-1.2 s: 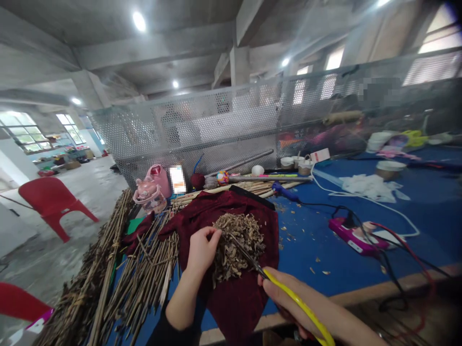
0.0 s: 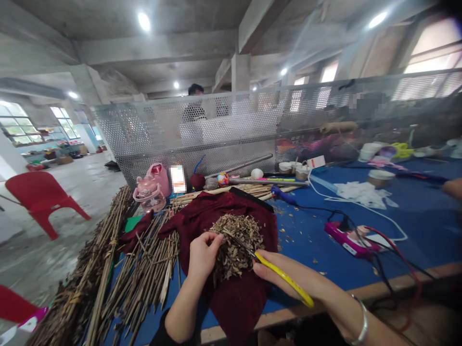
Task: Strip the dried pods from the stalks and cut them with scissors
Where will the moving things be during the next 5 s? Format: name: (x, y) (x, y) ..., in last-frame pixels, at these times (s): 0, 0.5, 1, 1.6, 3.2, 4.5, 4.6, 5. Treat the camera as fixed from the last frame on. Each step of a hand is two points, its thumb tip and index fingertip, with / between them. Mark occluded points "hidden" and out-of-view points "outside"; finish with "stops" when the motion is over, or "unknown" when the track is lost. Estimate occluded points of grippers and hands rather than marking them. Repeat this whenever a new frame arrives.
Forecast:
scissors with red and yellow handles: (266, 264) (262, 265) (267, 266) (266, 272) (286, 290) (283, 277) (283, 283) (278, 291)
left hand: (220, 234)/(220, 241) (230, 242)/(231, 245) (225, 240)/(226, 245) (232, 245)/(233, 249) (223, 247)/(223, 252) (239, 274)/(240, 261) (233, 266)/(237, 258) (233, 232)/(229, 230)
right hand: (253, 264)/(258, 274) (249, 261)/(259, 277) (252, 262)/(264, 277) (253, 267)/(262, 285) (278, 292)/(270, 291) (273, 274)/(273, 284) (274, 275)/(269, 288) (271, 270)/(263, 291)

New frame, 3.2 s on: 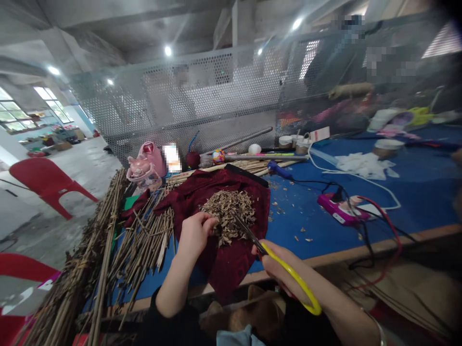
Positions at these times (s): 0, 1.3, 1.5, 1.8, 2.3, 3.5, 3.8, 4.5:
scissors with red and yellow handles: (269, 255) (267, 244) (267, 249) (261, 256) (251, 238) (253, 244) stops
left hand: (214, 221)/(214, 225) (228, 244)/(230, 232) (223, 237)/(228, 230) (223, 206)/(220, 205) (223, 217)/(223, 216) (220, 200)/(218, 200) (220, 201)/(223, 202) (227, 209)/(228, 210)
right hand: (260, 257)/(254, 256) (257, 242)/(259, 250) (258, 243)/(255, 253) (256, 239)/(249, 256) (239, 229)/(243, 247) (253, 227)/(237, 239) (250, 233)/(239, 245) (250, 229)/(238, 243)

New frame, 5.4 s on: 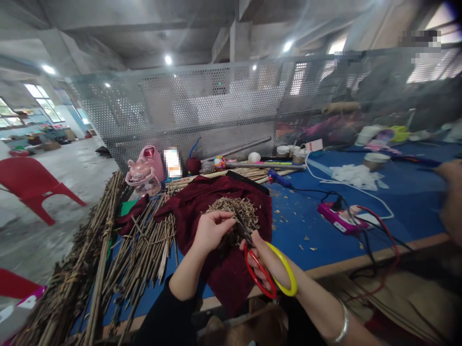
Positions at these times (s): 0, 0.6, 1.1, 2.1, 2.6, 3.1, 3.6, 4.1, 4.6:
scissors with red and yellow handles: (258, 253) (259, 255) (256, 248) (260, 252) (257, 234) (284, 225) (288, 230) (289, 235) (294, 238)
left hand: (236, 220)/(234, 217) (229, 215)/(224, 206) (234, 221)/(221, 214) (239, 228)/(224, 218) (216, 218)/(219, 207) (237, 216)/(239, 210) (230, 211)/(232, 209) (229, 208)/(221, 203) (238, 213)/(233, 214)
right hand: (250, 228)/(241, 246) (251, 236)/(244, 252) (245, 235)/(243, 249) (248, 242)/(247, 258) (238, 239)/(246, 236) (284, 217)/(275, 222) (287, 222)/(273, 224) (295, 226)/(276, 232) (298, 232)/(279, 236)

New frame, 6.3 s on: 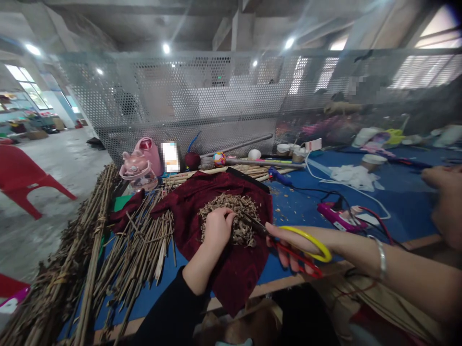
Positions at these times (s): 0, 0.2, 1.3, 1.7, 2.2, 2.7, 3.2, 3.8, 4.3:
scissors with red and yellow handles: hidden hidden (268, 234) (294, 248) (295, 239) (296, 238) (296, 236) (290, 232) (239, 184)
left hand: (233, 214)/(236, 215) (235, 217)/(238, 218) (236, 216)/(238, 217) (227, 206)/(229, 201) (220, 210)/(217, 202) (223, 204)/(226, 205) (201, 206)/(201, 200) (219, 197)/(219, 192) (220, 191)/(226, 194)

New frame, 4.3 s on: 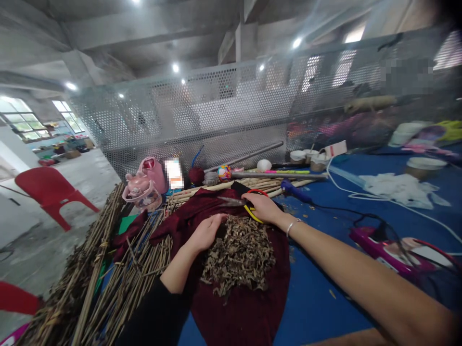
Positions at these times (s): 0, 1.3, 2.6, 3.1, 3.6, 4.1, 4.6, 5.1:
scissors with red and yellow handles: (245, 203) (325, 319) (288, 289) (270, 296) (266, 291) (265, 294) (302, 297) (304, 293)
left hand: (221, 215)/(229, 217) (227, 256)/(227, 233) (220, 244)/(219, 232) (232, 241)/(225, 232) (239, 249)/(235, 250) (233, 245)/(231, 249) (238, 238)/(244, 230) (237, 225)/(241, 223)
right hand: (251, 208)/(241, 200) (314, 303)/(309, 339) (268, 272)/(274, 297) (251, 288)/(262, 303) (249, 299)/(253, 276) (243, 283)/(256, 295) (284, 295)/(281, 292) (285, 287)/(282, 292)

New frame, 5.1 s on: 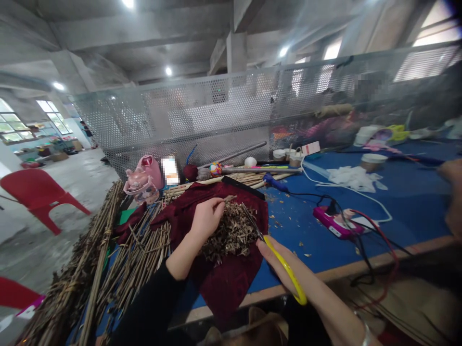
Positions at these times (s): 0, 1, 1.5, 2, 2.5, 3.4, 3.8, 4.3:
scissors with red and yellow handles: (271, 246) (251, 248) (259, 251) (247, 253) (247, 251) (250, 255) (250, 256) (258, 259)
left hand: (224, 205)/(228, 204) (222, 223)/(222, 228) (222, 224)/(222, 229) (221, 221)/(221, 226) (224, 227)/(224, 232) (222, 225)/(214, 222) (224, 226)/(207, 210) (223, 230)/(210, 212)
right hand: (257, 242)/(257, 250) (235, 244)/(248, 255) (242, 248)/(253, 254) (233, 259)/(241, 248) (233, 249)/(244, 256) (235, 259)/(245, 254) (232, 252)/(245, 260) (239, 254)/(251, 263)

